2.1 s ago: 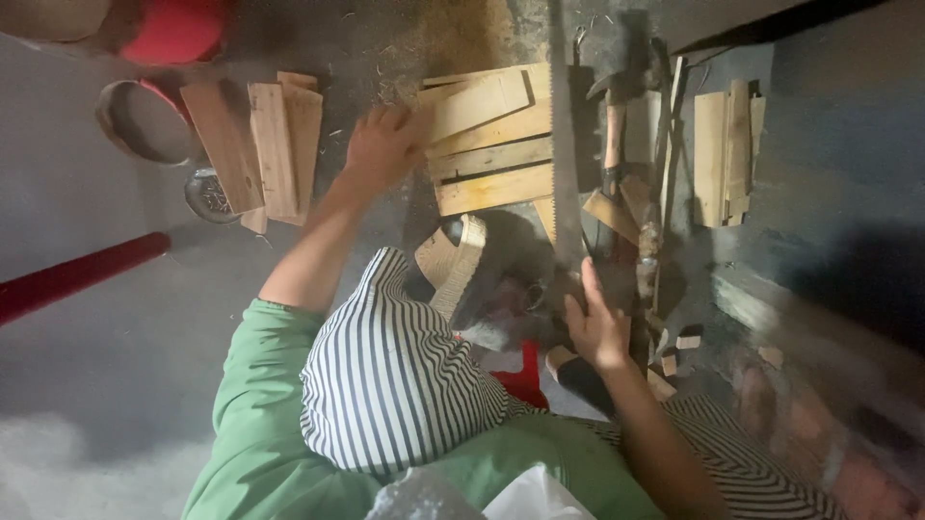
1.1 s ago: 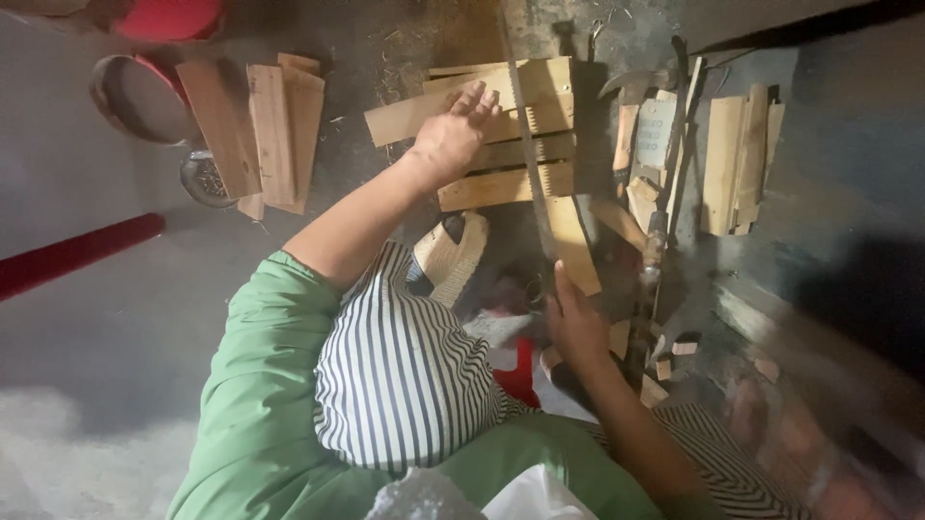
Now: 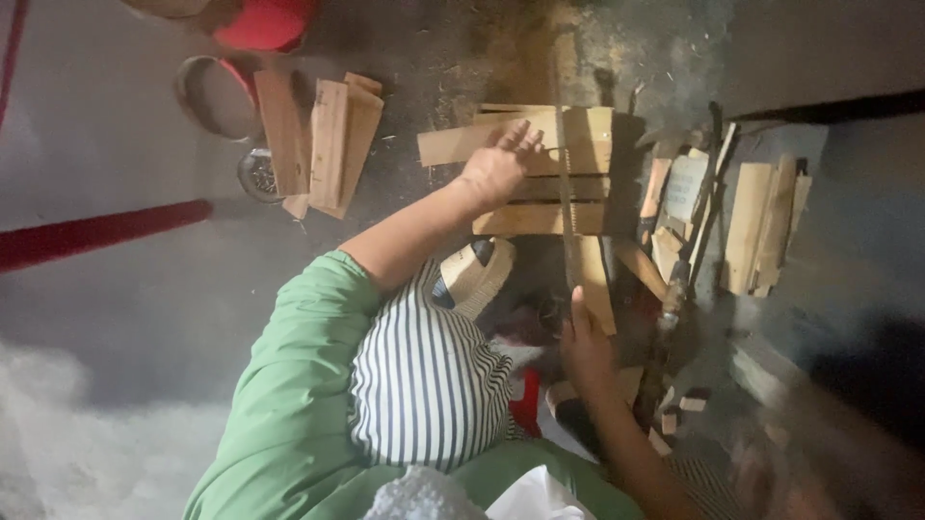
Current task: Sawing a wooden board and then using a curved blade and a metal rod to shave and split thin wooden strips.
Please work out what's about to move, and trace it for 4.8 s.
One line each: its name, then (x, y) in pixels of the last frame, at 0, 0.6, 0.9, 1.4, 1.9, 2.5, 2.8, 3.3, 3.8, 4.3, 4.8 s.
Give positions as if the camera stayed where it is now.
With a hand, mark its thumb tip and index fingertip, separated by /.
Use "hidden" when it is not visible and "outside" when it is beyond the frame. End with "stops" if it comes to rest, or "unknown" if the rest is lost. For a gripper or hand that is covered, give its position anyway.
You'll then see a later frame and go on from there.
hand saw: (565, 188) (564, 165) (566, 176) (560, 186) (557, 196) (559, 170) (561, 193) (556, 178) (560, 159) stops
right hand: (572, 296)/(575, 287) (566, 291)/(577, 263) (560, 310)/(573, 276) (553, 310)/(568, 271) (554, 312)/(568, 273) (555, 291)/(567, 251) (554, 317)/(568, 281) (550, 301)/(565, 260) (553, 282)/(568, 240) (554, 271)/(568, 229) (550, 288)/(566, 247)

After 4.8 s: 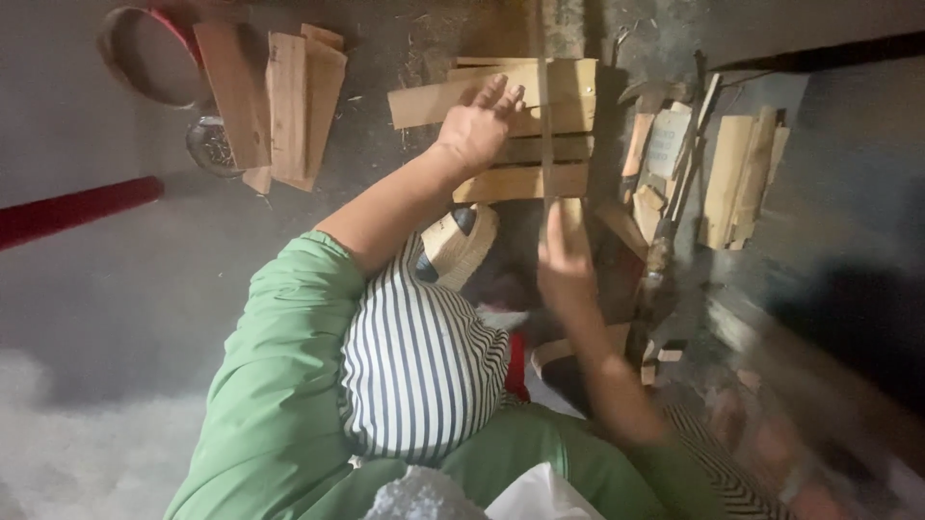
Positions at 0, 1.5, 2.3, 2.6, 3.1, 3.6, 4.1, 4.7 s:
short wooden board: (468, 97) (497, 108) (509, 91) (501, 88) (504, 106) (517, 120) (481, 77) (480, 130)
hand saw: (546, 116) (591, 147) (559, 124) (552, 122) (554, 129) (556, 134) (545, 113) (552, 101)
left hand: (496, 136)/(512, 110) (449, 153)/(445, 162) (424, 133)/(471, 162) (419, 134)/(468, 159) (423, 149)/(469, 165) (437, 159)/(474, 174) (451, 150)/(454, 135) (433, 174)/(429, 135)
right hand: (543, 253)/(558, 210) (588, 271)/(609, 238) (565, 222)/(576, 178) (550, 223)/(554, 186) (547, 219)/(553, 183) (545, 223)/(554, 186) (540, 228)/(550, 190) (561, 232)/(580, 190)

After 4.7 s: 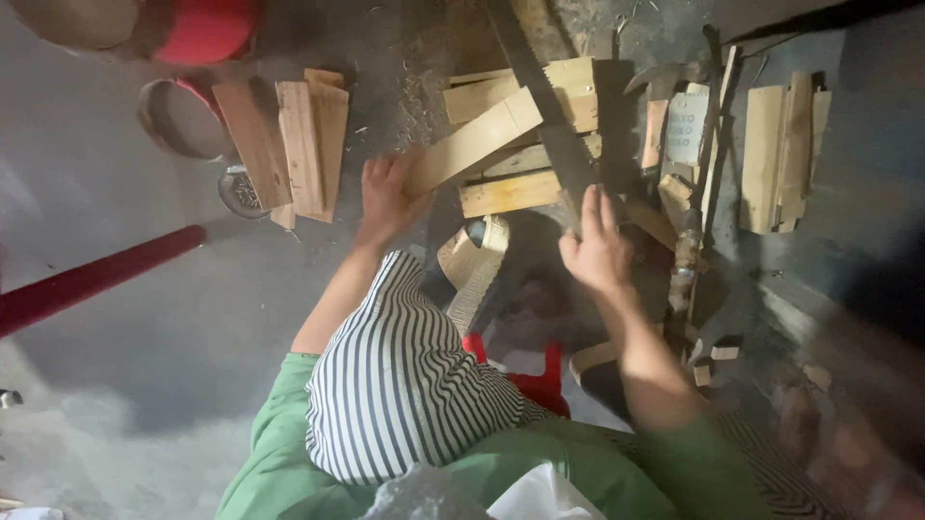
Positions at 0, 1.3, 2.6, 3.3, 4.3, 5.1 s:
short wooden board: (471, 142) (477, 122) (484, 123) (478, 115) (481, 121) (403, 133)
hand saw: (543, 98) (538, 143) (537, 134) (537, 146) (602, 153) (627, 79)
left hand: (430, 193)/(419, 155) (460, 159)/(488, 129) (460, 157)/(492, 132) (455, 153)/(488, 129) (461, 151)/(456, 130) (376, 170)/(398, 156)
right hand: (572, 233)/(586, 187) (571, 258)/(581, 219) (568, 233)/(579, 193) (571, 260)/(583, 220) (603, 289)/(627, 256) (621, 184)/(641, 148)

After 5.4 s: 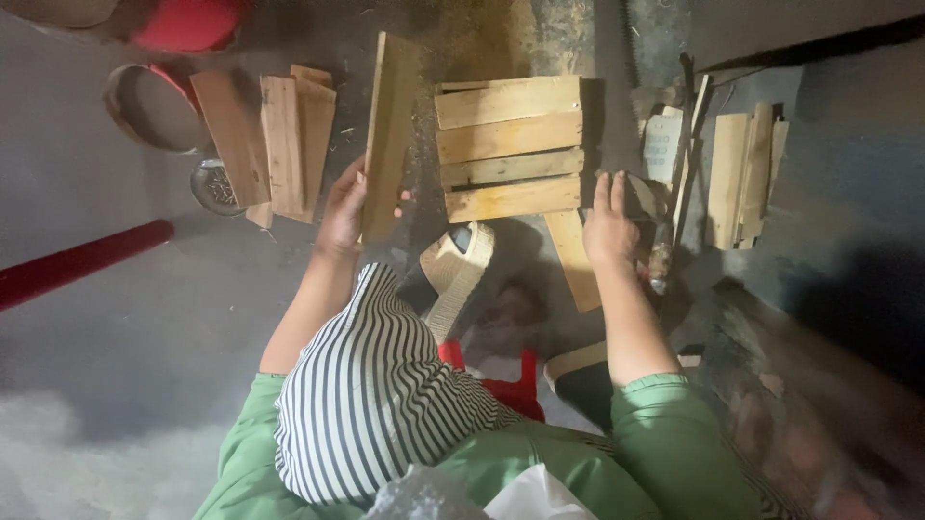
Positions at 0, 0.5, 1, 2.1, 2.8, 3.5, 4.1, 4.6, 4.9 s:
short wooden board: (390, 137) (409, 140) (452, 174) (484, 211) (501, 118) (504, 96) (502, 98) stops
hand saw: (614, 116) (621, 126) (659, 128) stops
left hand: (365, 171)/(383, 155) (396, 179)/(402, 163) (436, 207)/(442, 186) (462, 240)/(474, 221) (449, 193)/(452, 149) (483, 117)/(489, 97) (460, 126)/(476, 90) (494, 132)/(499, 84) (506, 125)/(501, 67)
right hand: (591, 213)/(603, 178) (591, 216)/(601, 181) (570, 229)/(585, 205) (572, 231)/(581, 217) (577, 222)/(578, 205) (577, 232)/(582, 200) (617, 202)/(615, 195) (594, 214)/(630, 193) (594, 209)/(627, 189)

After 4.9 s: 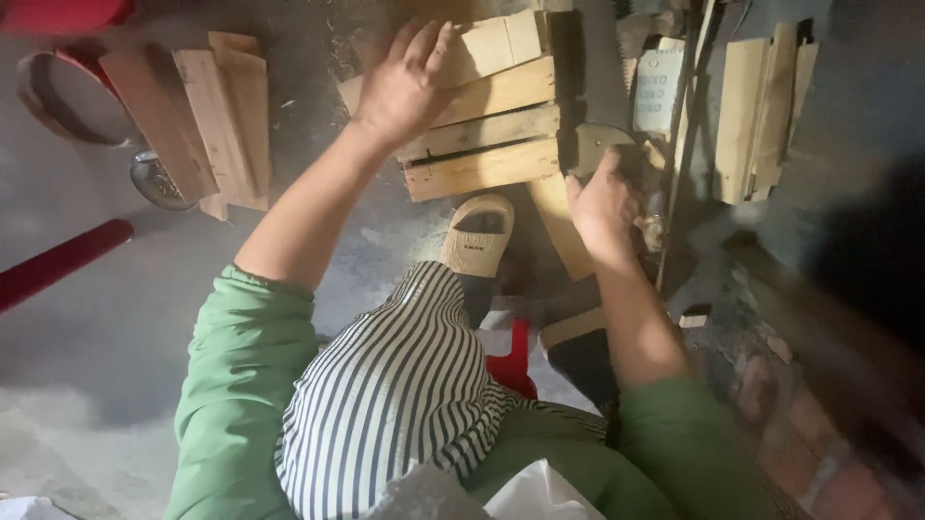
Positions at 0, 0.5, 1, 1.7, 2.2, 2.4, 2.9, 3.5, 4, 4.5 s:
short wooden board: (445, 61) (448, 62) (444, 68) (420, 100) (415, 140) (414, 139) (417, 139) (412, 135) (391, 129) (421, 133)
long-handled curved blade: (658, 199) (658, 199) (667, 188) (605, 238) (496, 275) (479, 264) (457, 273) (458, 256) (441, 256) (524, 219)
left hand: (463, 91)/(447, 22) (442, 90)/(447, 23) (390, 122)/(378, 43) (371, 141)/(371, 113) (371, 163)/(385, 152) (363, 165)/(370, 154) (356, 159)/(368, 158) (343, 149)/(355, 140) (333, 146)/(340, 132) (340, 130)/(342, 121)
right hand: (575, 177)/(611, 151) (614, 132)/(625, 121) (627, 200)/(678, 168) (620, 236)/(605, 199) (505, 293)/(466, 271) (481, 282)/(458, 258) (461, 299)/(453, 291) (464, 287)/(488, 295) (447, 275)/(467, 286) (525, 224)/(514, 243)

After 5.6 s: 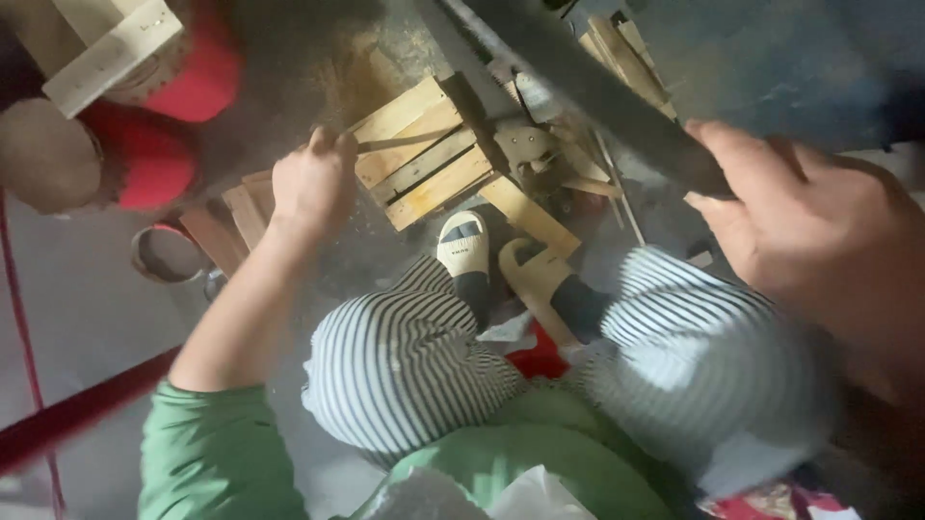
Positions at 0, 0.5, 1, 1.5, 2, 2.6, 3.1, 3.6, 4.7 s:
short wooden board: (387, 142) (344, 98) (357, 80) (345, 62) (365, 99) stops
long-handled curved blade: (665, 144) (746, 139) (760, 171) (638, 129) (492, 167) (462, 185) (473, 173) (455, 187) (454, 175)
left hand: (344, 158)/(341, 152) (341, 134)/(341, 134) (340, 100)/(341, 102) (341, 93)/(337, 96) (356, 118)/(359, 114) (350, 135)/(358, 134) (343, 128)/(351, 134) (350, 143)/(359, 145) (347, 140)/(357, 144)
right hand: (711, 205)/(707, 126) (744, 186)/(746, 159) (761, 203)/(757, 189) (630, 159)/(624, 148) (500, 188)/(520, 193) (479, 195)/(476, 185) (492, 189)/(484, 176) (474, 189)/(464, 182) (473, 179)/(463, 169)

